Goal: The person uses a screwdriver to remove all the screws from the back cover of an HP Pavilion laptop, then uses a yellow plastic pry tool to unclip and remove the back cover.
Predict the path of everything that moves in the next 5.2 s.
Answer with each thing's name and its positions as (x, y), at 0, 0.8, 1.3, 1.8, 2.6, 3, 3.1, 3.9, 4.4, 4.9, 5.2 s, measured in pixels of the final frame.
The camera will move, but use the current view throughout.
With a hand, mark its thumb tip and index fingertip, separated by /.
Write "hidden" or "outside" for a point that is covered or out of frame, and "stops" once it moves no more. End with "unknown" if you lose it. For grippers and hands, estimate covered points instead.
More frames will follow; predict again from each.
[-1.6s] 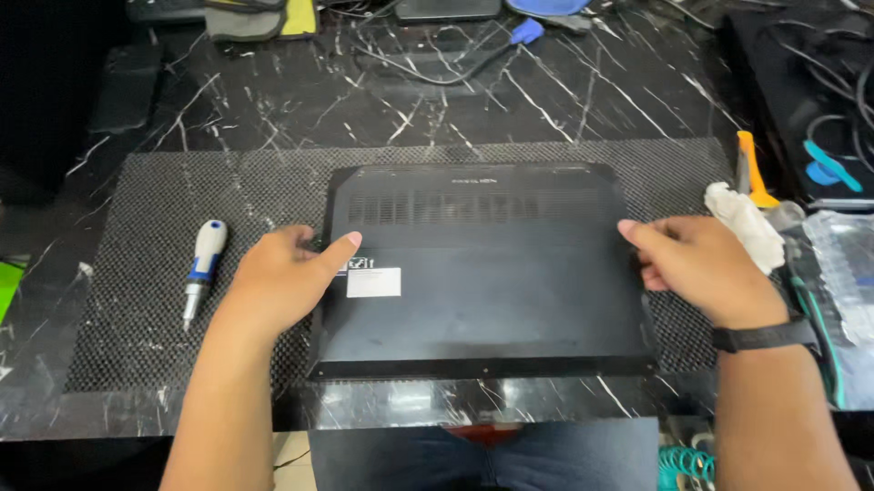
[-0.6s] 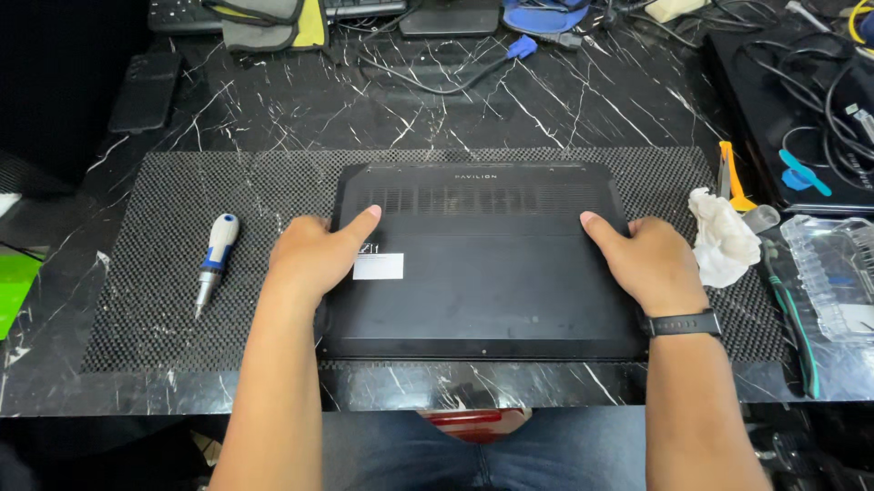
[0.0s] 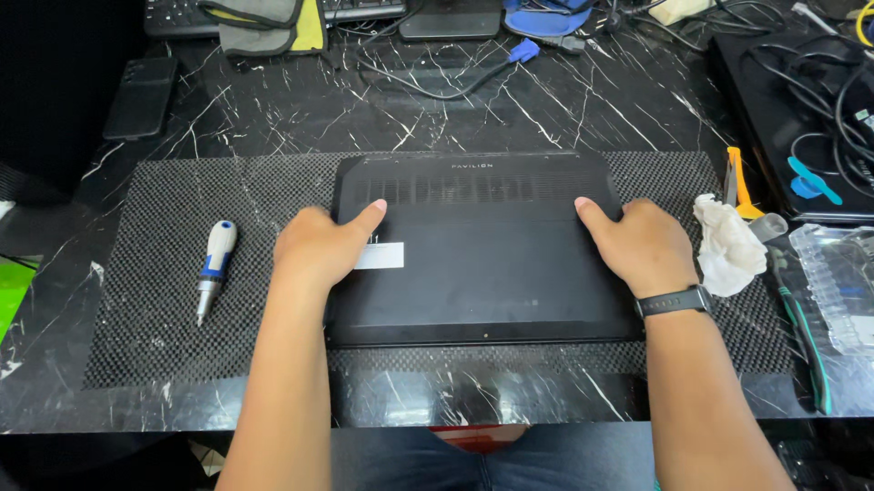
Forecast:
black HP Pavilion laptop: (481, 248) (477, 222) stops
white and blue screwdriver: (213, 269) (213, 269) (213, 269) (213, 269) (213, 269) (213, 269) (205, 231) (323, 230) (323, 281) (283, 303) (241, 315)
black mesh non-slip mat: (253, 239) (253, 239) (253, 239) (271, 244) (286, 243) (230, 234) stops
left hand: (383, 215)/(329, 230) (386, 190)/(336, 203) (295, 217)/(286, 208) (189, 241)/(173, 223) (259, 210)/(253, 180) (230, 253)/(183, 236) (231, 263)/(199, 260) (344, 263)/(354, 225) (316, 285)/(324, 252) (317, 286)/(324, 260) (288, 284)/(291, 258)
right hand: (579, 207)/(627, 227) (571, 188)/(615, 211) (624, 200)/(633, 202) (628, 217)/(618, 190) (618, 180)/(625, 152) (627, 170)/(632, 147) (621, 170)/(620, 155) (370, 282)/(380, 227) (369, 305)/(366, 267) (341, 322)/(330, 286) (314, 333)/(284, 288)

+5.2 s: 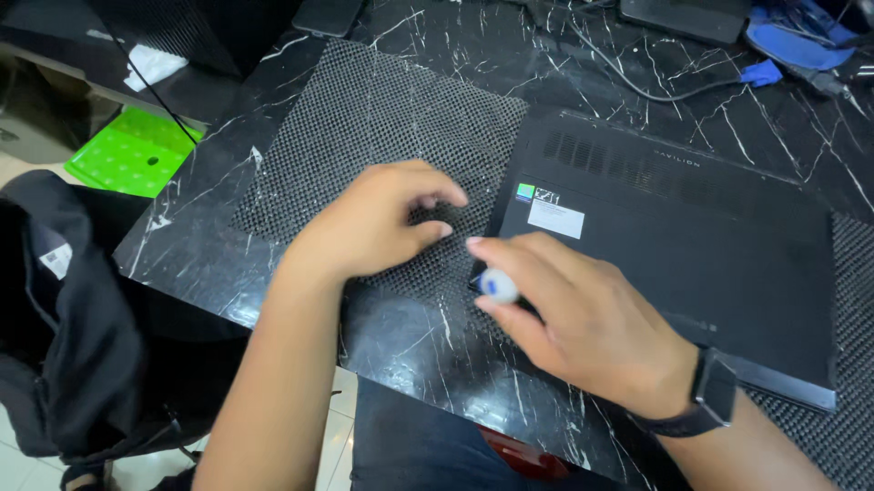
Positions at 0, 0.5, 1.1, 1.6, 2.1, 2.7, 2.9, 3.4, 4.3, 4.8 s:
white and blue screwdriver: (497, 285) (483, 306) (491, 306) (482, 314) (507, 316) (508, 319) (514, 311) (510, 312) (492, 312) (518, 308)
left hand: (450, 243)/(465, 218) (452, 345)/(458, 313) (466, 329)/(440, 336) (448, 318)/(412, 349) (457, 368)/(484, 330) (484, 363)/(475, 327) (474, 330)/(449, 335) (490, 352)/(456, 318) (473, 346)/(445, 318) (497, 357)/(481, 311)
right hand: (487, 313)/(476, 253) (477, 333)/(478, 288) (605, 263)/(609, 223) (470, 312)/(492, 308) (480, 298)/(465, 305) (485, 300)/(462, 314) (478, 307)/(473, 308) (487, 298)/(482, 306) (479, 302)/(470, 301) (486, 288)/(459, 293)

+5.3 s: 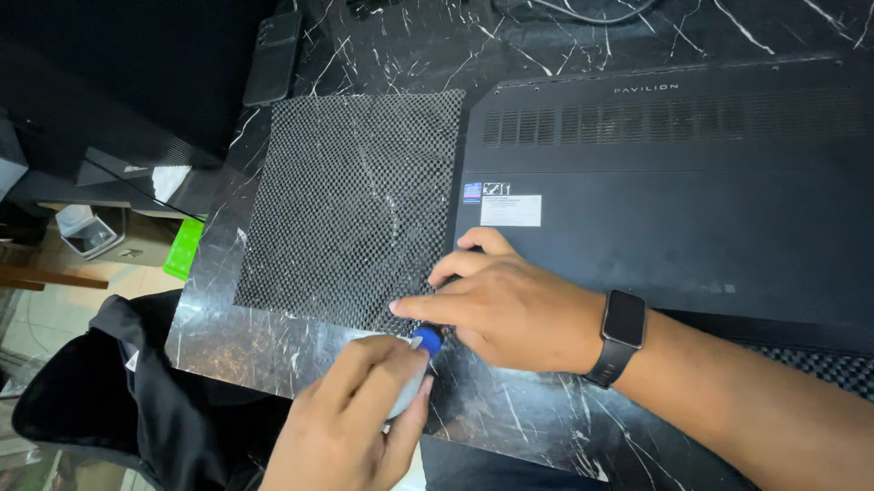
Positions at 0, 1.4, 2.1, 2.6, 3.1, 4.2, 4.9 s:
white and blue screwdriver: (421, 352) (365, 360) hidden hidden hidden hidden hidden
left hand: (433, 389)/(422, 355) (357, 377)/(359, 364) unknown
right hand: (458, 309)/(401, 318) (441, 355)/(437, 334) outside outside outside outside outside

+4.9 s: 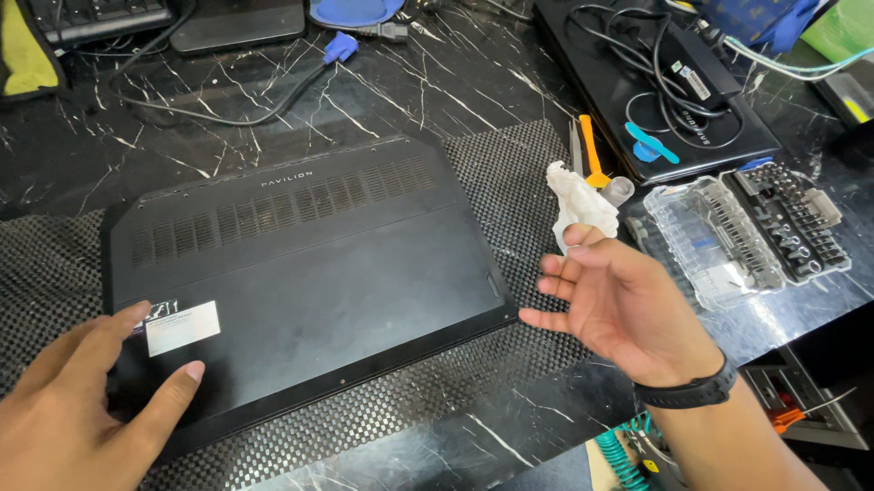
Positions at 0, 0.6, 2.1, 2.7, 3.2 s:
yellow plastic pry tool: (591, 151) (591, 151) (591, 149) (590, 131) (585, 303)
left hand: (191, 376)/(138, 316) (177, 357)/(130, 324) (180, 352)/(134, 329) (177, 355)/(137, 330) (209, 350)/(167, 307)
right hand: (572, 264)/(583, 251) (617, 140)/(606, 149) (596, 149)/(597, 146) (587, 160)/(589, 148) (586, 324)/(578, 310)

